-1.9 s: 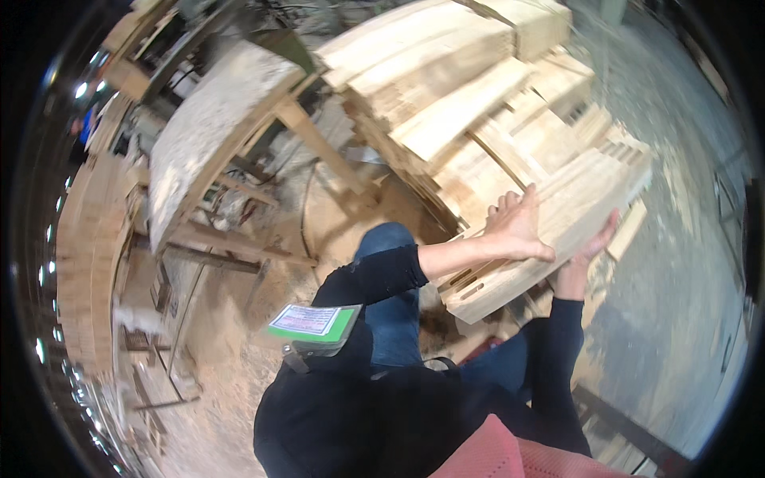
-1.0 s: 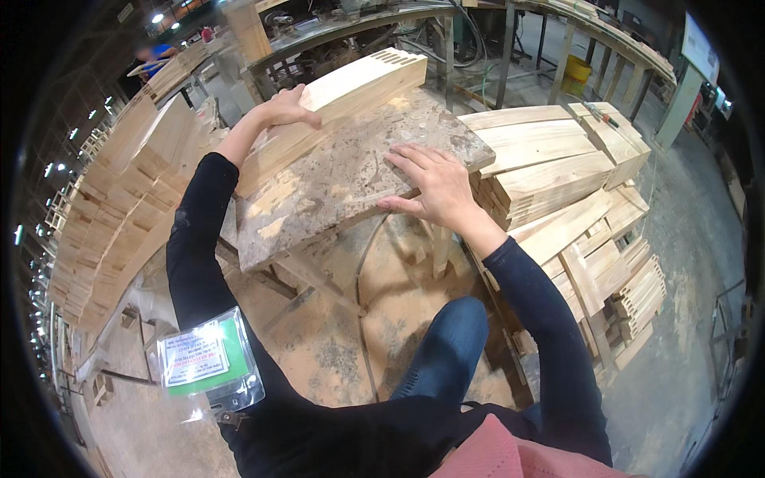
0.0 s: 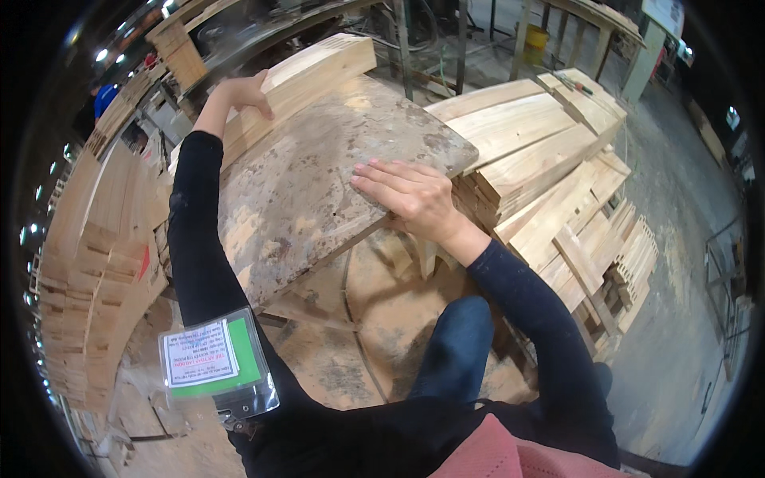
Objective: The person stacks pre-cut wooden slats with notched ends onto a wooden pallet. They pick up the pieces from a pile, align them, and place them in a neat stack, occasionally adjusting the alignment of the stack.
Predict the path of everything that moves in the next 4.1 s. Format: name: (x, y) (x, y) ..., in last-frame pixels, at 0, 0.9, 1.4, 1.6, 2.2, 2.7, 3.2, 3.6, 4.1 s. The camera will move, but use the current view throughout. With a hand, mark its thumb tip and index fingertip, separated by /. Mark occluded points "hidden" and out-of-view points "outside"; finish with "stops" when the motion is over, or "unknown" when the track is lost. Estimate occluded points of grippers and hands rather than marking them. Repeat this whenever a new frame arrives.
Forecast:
bundle of notched wooden slats: (277, 96) (320, 108) stops
bundle of notched wooden slats: (552, 206) (552, 206) (552, 206) (552, 206) (532, 188) (548, 209) (567, 292) (588, 313) (597, 323)
left hand: (276, 118)/(271, 72) (436, 100)/(442, 47) (557, 226)/(554, 186) (529, 247)/(534, 214) (489, 214)/(473, 222) (527, 239)/(513, 242) (552, 357)/(535, 344) (579, 362)/(568, 335) (576, 364)/(577, 329)
right hand: (376, 201)/(359, 177) (363, 211)/(353, 185) (549, 277)/(564, 250) (577, 299)/(592, 279) (583, 315)/(592, 299) (582, 314)/(585, 303) (595, 295)/(564, 296) (605, 313)/(585, 307) (614, 323)/(597, 323)

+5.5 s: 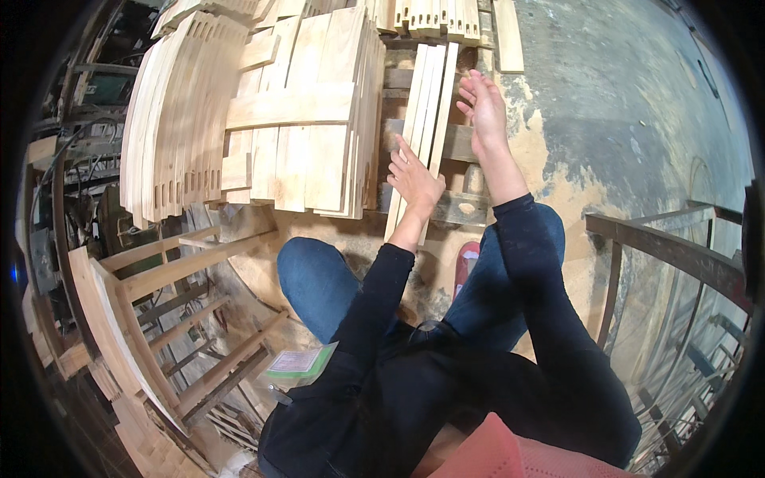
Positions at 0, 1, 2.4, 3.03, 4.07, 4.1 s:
bundle of notched wooden slats: (423, 134) (411, 127) (437, 141) (146, 274) (105, 313) (105, 316)
left hand: (439, 173)/(394, 135) (425, 159)/(384, 130) (396, 189)/(384, 154) (159, 339)/(121, 300) (113, 335)/(92, 326) (112, 333)/(90, 325)
right hand: (475, 73)/(471, 71) (485, 69)/(478, 66) (498, 71)/(432, 64) (165, 208)/(170, 160) (312, 196)/(303, 151) (313, 195)/(305, 149)

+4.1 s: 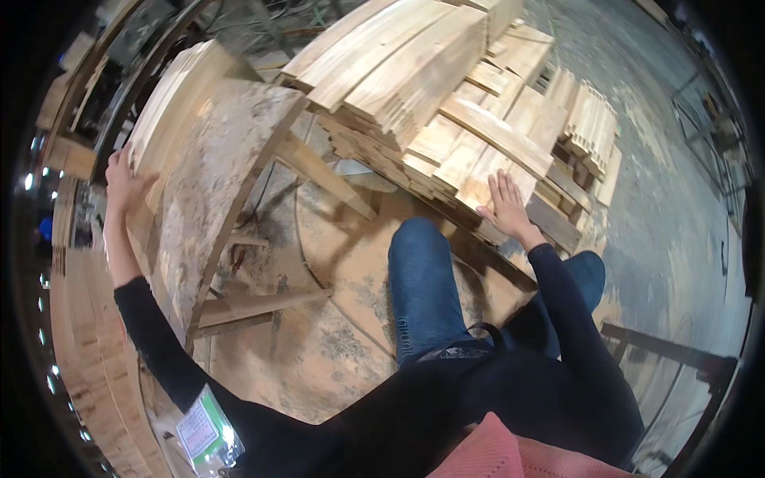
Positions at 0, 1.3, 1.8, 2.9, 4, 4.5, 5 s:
bundle of notched wooden slats: (165, 143) (199, 142) stops
single wooden slat: (496, 135) (499, 140) (594, 187) (573, 225) (588, 222) stops
bundle of notched wooden slats: (533, 183) (533, 183) (533, 183) (533, 183) (515, 181) (531, 189) (532, 219)
left hand: (155, 168)/(136, 134) (426, 117)/(444, 97) (463, 120)/(470, 99) (496, 256)/(508, 235) (499, 217)/(483, 224) (524, 249)/(490, 238) (536, 262)/(505, 232)
right hand: (475, 210)/(490, 176) (516, 174)/(534, 150) (607, 240)/(615, 233) (564, 237)/(584, 235) (546, 203)/(562, 190) (556, 174)/(535, 169) (553, 211)/(532, 205)

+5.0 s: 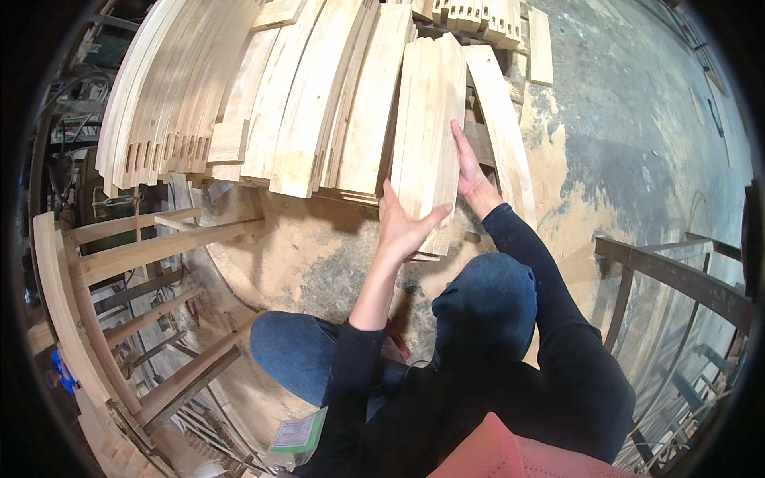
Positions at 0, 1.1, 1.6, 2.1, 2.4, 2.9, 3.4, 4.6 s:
single wooden slat: (504, 129) (533, 141) (511, 164) (505, 164) (506, 150) (504, 138) (507, 141) (483, 130)
bundle of notched wooden slats: (427, 143) (430, 133) (418, 160) (413, 183) (431, 150) (437, 137) (431, 138) (453, 134)
left hand: (447, 211)/(391, 181) (452, 151)/(398, 110) (452, 151)/(405, 102) (450, 159)/(406, 115) (448, 148)/(398, 105) (456, 158)/(415, 101) (452, 155)/(402, 110) (472, 175)/(433, 119)
right hand: (454, 119)/(422, 123) (534, 157)/(540, 160) (520, 171)/(528, 174) (508, 161)/(521, 153) (504, 157)/(518, 149) (506, 162)/(517, 155) (505, 160)/(518, 151) (485, 146)/(475, 142)

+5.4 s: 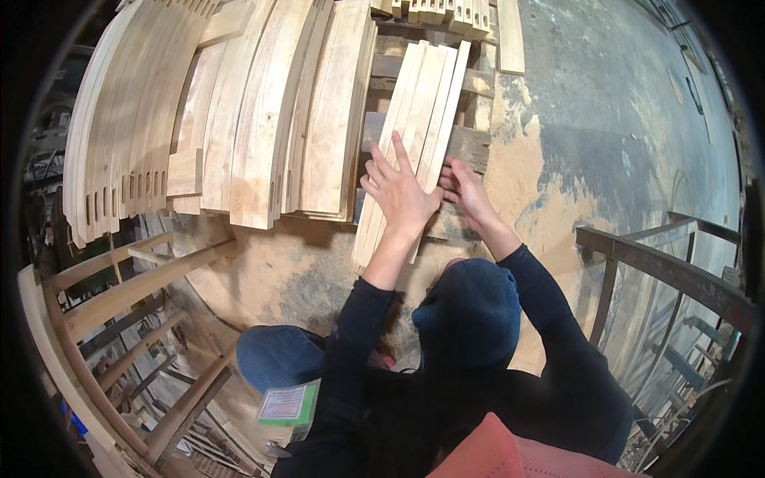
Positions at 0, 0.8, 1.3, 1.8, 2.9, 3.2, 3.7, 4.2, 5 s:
bundle of notched wooden slats: (409, 143) (441, 209) hidden hidden (82, 399) (83, 402) (75, 386) (69, 383) (63, 377)
left hand: (436, 189)/(392, 135) (443, 223)/(399, 165) unknown
right hand: (450, 168)/(442, 164) (493, 148)/(450, 153) unknown

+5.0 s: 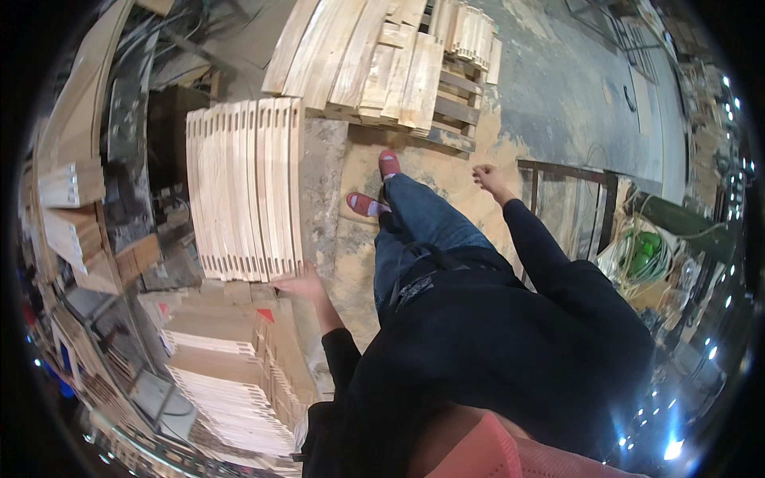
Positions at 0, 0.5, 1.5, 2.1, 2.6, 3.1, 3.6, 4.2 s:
bundle of notched wooden slats: (421, 81) (421, 81) (424, 99) (444, 105) (459, 108) (448, 103) (447, 104) (456, 105)
left hand: (303, 257)/(263, 285) (330, 230)/(288, 234) (427, 152)/(422, 136) (436, 126)/(429, 113) (458, 111)/(448, 103) (442, 119)/(432, 96) (444, 111)/(431, 92) (450, 116)/(442, 93)
right hand: (468, 164)/(466, 168) (496, 165)/(492, 164) (426, 80)/(427, 82) (442, 89)/(439, 88) (471, 91)/(459, 86) (478, 101)/(479, 98) (470, 104)/(468, 100) (481, 102)/(479, 99)

